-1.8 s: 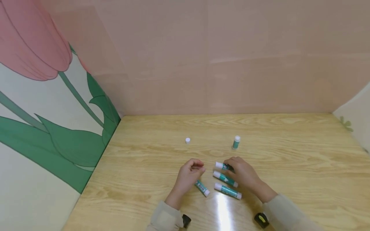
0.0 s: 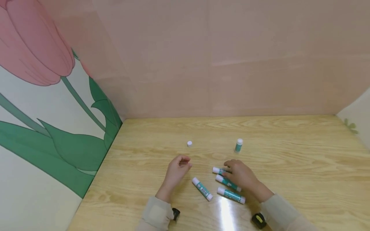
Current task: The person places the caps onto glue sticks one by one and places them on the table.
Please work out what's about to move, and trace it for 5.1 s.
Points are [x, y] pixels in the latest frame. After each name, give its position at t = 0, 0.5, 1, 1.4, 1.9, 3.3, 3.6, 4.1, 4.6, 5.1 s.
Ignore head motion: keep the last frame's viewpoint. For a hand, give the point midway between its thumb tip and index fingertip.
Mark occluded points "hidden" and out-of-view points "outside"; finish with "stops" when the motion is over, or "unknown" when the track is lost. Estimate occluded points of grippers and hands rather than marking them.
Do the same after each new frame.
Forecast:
small white glue stick cap: [190, 144] [190, 144] [190, 144] [190, 144] [190, 144] [190, 144] [190, 145] [192, 147] [192, 149] [192, 151]
left hand: [201, 161] [199, 157] [198, 153] [198, 151] [198, 149] [202, 145] [202, 145] [203, 148] [202, 150] [203, 151]
right hand: [233, 169] [243, 158] [249, 152] [252, 148] [248, 145] [248, 145] [247, 145] [248, 145] [250, 148] [249, 150]

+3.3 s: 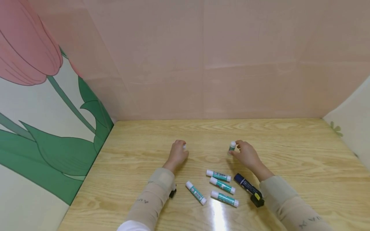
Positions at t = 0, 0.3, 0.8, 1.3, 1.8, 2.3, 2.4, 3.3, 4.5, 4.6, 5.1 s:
green glue stick with white ends: [232, 148] [232, 148] [232, 149] [234, 151] [234, 152] [235, 152] [234, 152] [231, 155] [229, 159] [228, 159] [227, 161]
small white glue stick cap: [184, 147] [184, 147] [186, 150] [186, 152] [186, 154] [188, 155] [189, 155] [196, 155] [200, 156] stops
left hand: [196, 147] [196, 148] [197, 150] [196, 152] [197, 154] [199, 154] [200, 154] [205, 154] [210, 155] stops
right hand: [241, 147] [240, 148] [241, 147] [244, 150] [243, 152] [241, 152] [241, 152] [237, 154] [233, 157] [232, 157] [231, 160]

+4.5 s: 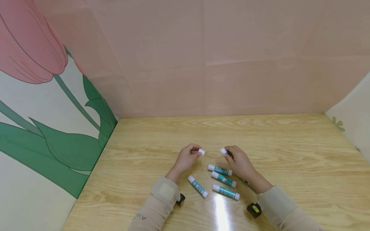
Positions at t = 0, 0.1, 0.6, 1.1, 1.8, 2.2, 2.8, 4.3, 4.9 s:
green glue stick with white ends: [229, 154] [229, 154] [227, 156] [225, 159] [223, 162] [223, 163] [222, 164] [220, 166] [219, 167]
small white glue stick cap: [201, 151] [202, 152] [203, 152] [205, 154] [208, 156] [210, 157] [210, 158] [210, 161] [209, 162]
left hand: [211, 150] [211, 150] [212, 151] [214, 152] [218, 154] [219, 155] [219, 157] [219, 160] [219, 161]
right hand: [233, 152] [233, 152] [231, 155] [229, 158] [226, 162] [225, 163] [225, 164] [223, 166] [221, 167]

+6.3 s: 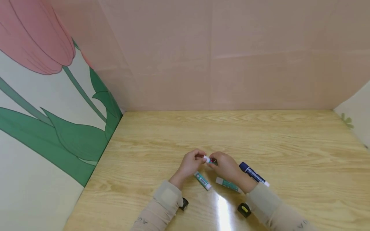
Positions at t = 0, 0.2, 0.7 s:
green glue stick with white ends: [213, 163] [211, 164] [205, 164]
small white glue stick cap: [206, 158] [204, 160] [198, 160]
left hand: [216, 157] [214, 158] [205, 154]

